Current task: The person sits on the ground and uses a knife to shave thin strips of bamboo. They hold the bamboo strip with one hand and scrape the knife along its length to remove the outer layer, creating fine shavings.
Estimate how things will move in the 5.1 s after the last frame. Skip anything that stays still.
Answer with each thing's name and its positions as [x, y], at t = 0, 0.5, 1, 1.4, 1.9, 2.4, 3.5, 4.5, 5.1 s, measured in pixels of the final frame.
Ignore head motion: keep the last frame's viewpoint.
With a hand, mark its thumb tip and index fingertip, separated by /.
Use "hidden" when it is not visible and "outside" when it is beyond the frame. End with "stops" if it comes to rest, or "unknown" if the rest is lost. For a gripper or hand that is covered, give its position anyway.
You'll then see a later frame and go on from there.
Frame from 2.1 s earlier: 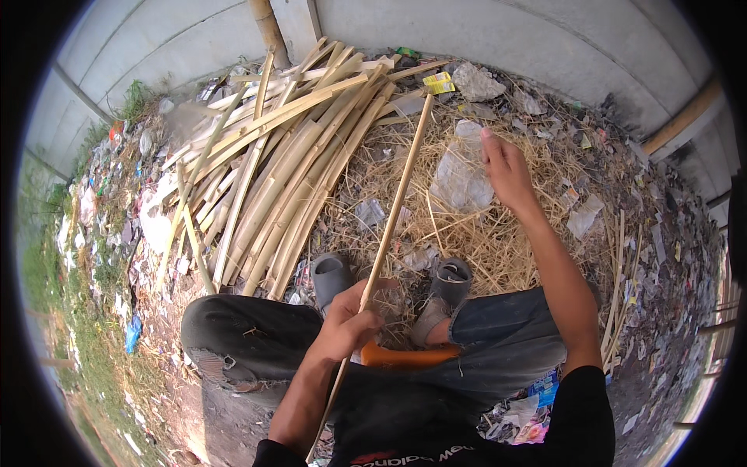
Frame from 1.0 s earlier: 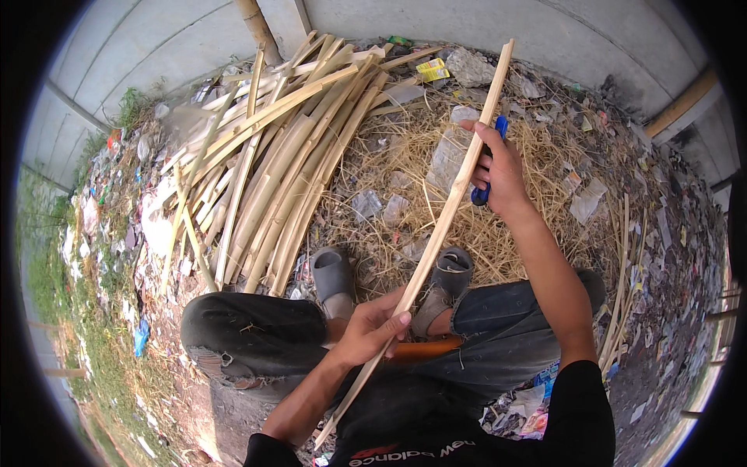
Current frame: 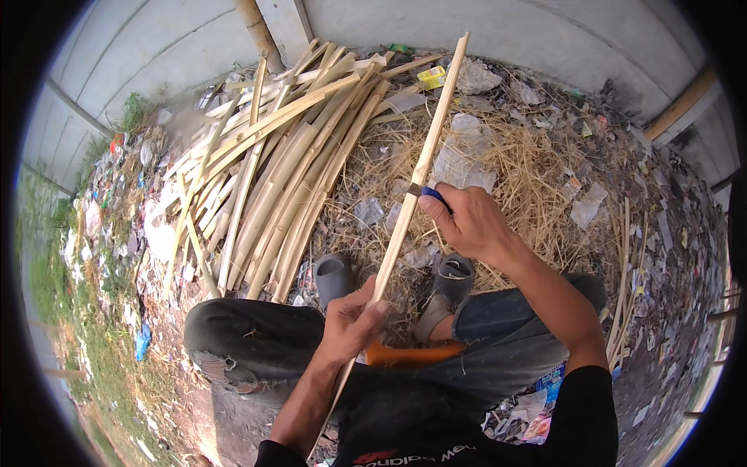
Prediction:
split bamboo strip: [405, 217] [409, 214] [398, 222] [399, 222] [403, 220] [402, 223] [422, 207] [417, 215] [411, 216]
blue utility knife: [432, 195] [434, 196] [422, 210] [422, 210] [436, 196] [426, 215] [457, 179] [448, 163] [473, 115]
left hand: [384, 304]/[385, 274] [388, 306]/[388, 279] [384, 305]/[376, 279] [386, 305]/[373, 277] [388, 308]/[373, 275] [385, 310]/[378, 281] [374, 320]/[395, 293] [373, 315]/[396, 297] [369, 316]/[394, 299]
right hand: [420, 208]/[442, 216] [433, 187]/[449, 202] [418, 206]/[438, 209] [416, 217]/[433, 218] [427, 205]/[445, 203] [424, 209]/[444, 207] [450, 183]/[464, 200] [432, 181]/[453, 193] [462, 128]/[478, 149]

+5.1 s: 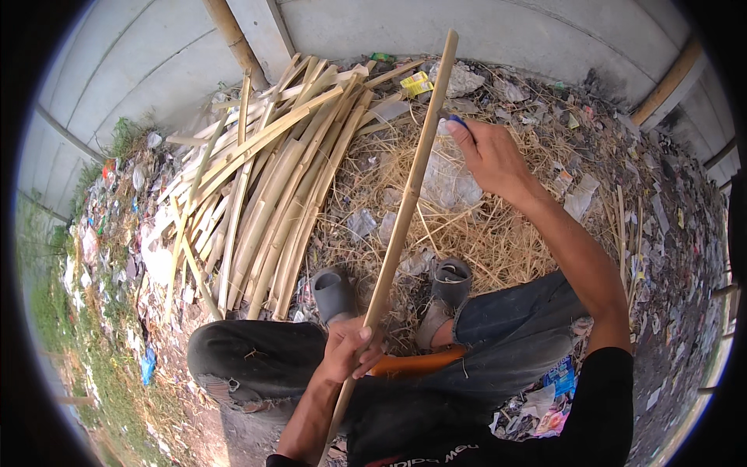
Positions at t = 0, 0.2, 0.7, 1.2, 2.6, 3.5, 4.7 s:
split bamboo strip: [402, 226] [400, 222] [395, 231] [385, 237] [375, 236] [384, 244] [388, 235]
blue utility knife: [455, 121] [474, 120] [433, 187] [407, 245] [403, 211] [401, 218] [401, 246]
left hand: [367, 328]/[391, 309] [369, 321]/[390, 297] [390, 319]/[382, 290] [377, 308]/[383, 300] [368, 301]/[379, 302] [377, 309]/[372, 279] [377, 311]/[378, 286]
right hand: [445, 136]/[463, 154] [456, 127]/[470, 147] [402, 205]/[406, 199] [402, 246]/[425, 237] [393, 225]/[418, 223] [391, 230]/[412, 228] [397, 249]/[423, 241]

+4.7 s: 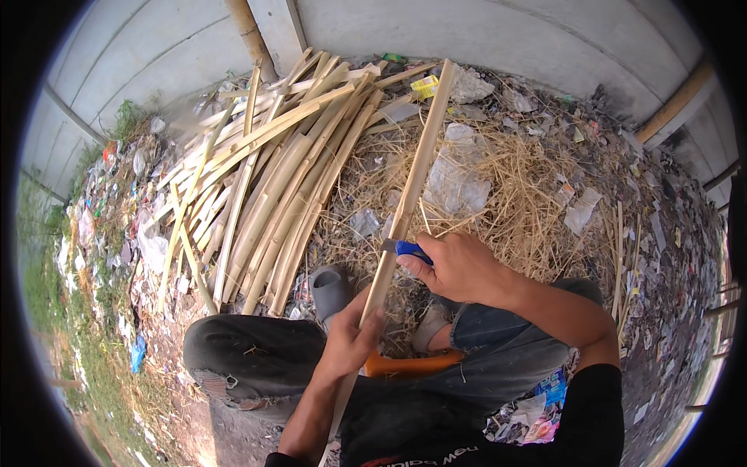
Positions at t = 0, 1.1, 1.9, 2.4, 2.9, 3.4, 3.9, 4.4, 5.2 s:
split bamboo strip: [394, 237] [389, 240] [404, 241] [413, 231] [419, 242] [407, 244] [405, 246] [427, 247] [398, 254]
blue utility knife: [409, 249] [409, 215] [425, 214] [419, 243] [527, 98] [436, 219] [432, 224] [429, 234] [425, 252]
left hand: [380, 312]/[381, 288] [380, 311]/[380, 288] [384, 317]/[388, 293] [384, 323]/[381, 290] [391, 329]/[391, 298] [383, 321]/[382, 287] [383, 326]/[380, 295] [395, 332]/[392, 304] [386, 329]/[372, 294]
right hand: [405, 251]/[431, 245] [398, 230]/[429, 228] [420, 212]/[446, 218] [418, 234]/[448, 231] [512, 96]/[523, 131] [428, 225]/[455, 235] [431, 215]/[456, 228] [538, 101]/[540, 136] [424, 240]/[448, 245]

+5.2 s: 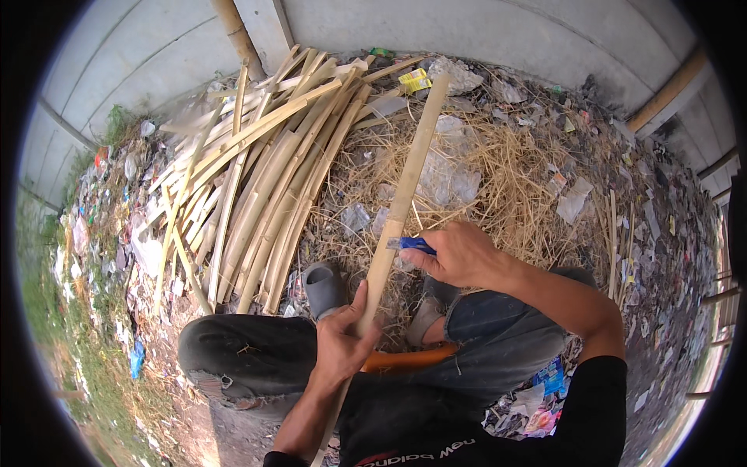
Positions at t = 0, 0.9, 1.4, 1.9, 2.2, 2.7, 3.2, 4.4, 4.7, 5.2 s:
split bamboo strip: [388, 248] [388, 244] [388, 238] [394, 243] [402, 243] [393, 251] [372, 240] [435, 242] [426, 243] [426, 259]
blue utility knife: [414, 244] [435, 175] [430, 221] [419, 229] [430, 193] [422, 237] [420, 197] [507, 130] [542, 115] [484, 152]
left hand: [378, 323]/[363, 288] [376, 325]/[367, 290] [369, 321]/[361, 282] [370, 334]/[382, 306] [373, 334]/[388, 315] [368, 331]/[384, 320] [353, 315]/[376, 292] [380, 343]/[393, 313] [378, 344]/[393, 321] [399, 343]/[397, 289]
right hand: [412, 232]/[438, 236] [436, 188]/[457, 202] [417, 233]/[439, 239] [409, 236]/[431, 237] [424, 204]/[446, 212] [417, 244]/[444, 244] [408, 218]/[426, 208] [477, 129]/[488, 131] [508, 108]/[514, 119] [454, 157]/[465, 179]

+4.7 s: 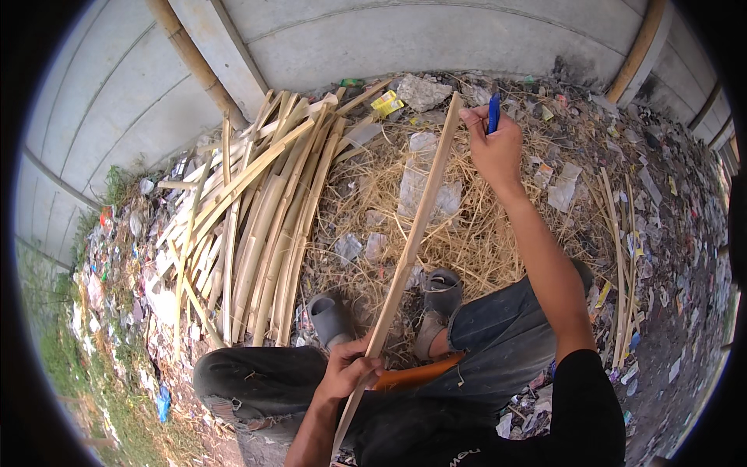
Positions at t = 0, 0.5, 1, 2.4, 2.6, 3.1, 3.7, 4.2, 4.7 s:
split bamboo strip: [406, 262] [402, 277] [362, 307] [368, 306] [380, 302] [383, 305] [393, 309] [364, 307] [336, 285]
blue utility knife: [494, 113] [439, 165] [375, 272] [385, 282] [397, 262] [430, 204] [481, 165] [518, 141] [411, 248]
left hand: [373, 362]/[386, 339] [389, 358]/[384, 309] [371, 333]/[364, 305] [371, 335]/[360, 309] [375, 343]/[368, 316] [384, 340]/[378, 311] [387, 352]/[378, 320] [355, 353]/[347, 320] [334, 305]/[341, 270]
right hand: [456, 116]/[468, 125] [410, 177]/[429, 194] [367, 283]/[395, 270] [381, 267]/[408, 262] [443, 147]/[462, 175] [395, 225]/[415, 195] [446, 179]/[451, 171] [472, 148]/[479, 145] [417, 254]/[422, 231]

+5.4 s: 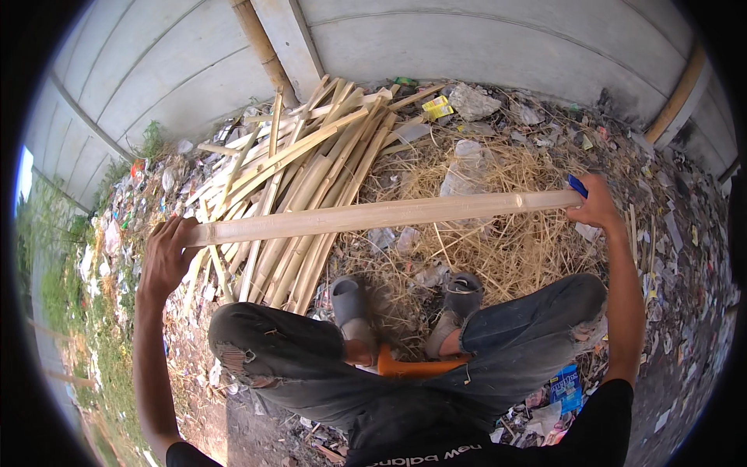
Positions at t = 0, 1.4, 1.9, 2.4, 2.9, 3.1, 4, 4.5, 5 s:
split bamboo strip: [385, 215] [386, 218] [371, 222] [403, 209] [616, 203] [655, 256] [632, 245] [598, 231] [598, 231]
blue utility knife: [578, 186] [579, 209] [598, 220] [591, 240] [646, 341] [662, 364] [542, 196] [520, 202] hidden
split bamboo strip: hidden hidden hidden hidden hidden hidden [295, 222] [284, 208] [289, 208]
left hand: [199, 246]/[194, 222] [286, 226]/[275, 214] [216, 209]/[229, 207] [201, 195]/[215, 175] [240, 253]/[234, 239] [259, 266]/[254, 250] [293, 250]/[282, 238] [267, 243]/[266, 245] [212, 274]/[215, 266]
right hand: [570, 208]/[581, 199] [570, 230]/[582, 220] [583, 246]/[595, 236] [576, 265]/[586, 257] [632, 346]/[639, 347] [648, 358]/[657, 358] [518, 207]/[527, 210] [503, 211]/[516, 214] [552, 250]/[554, 252]

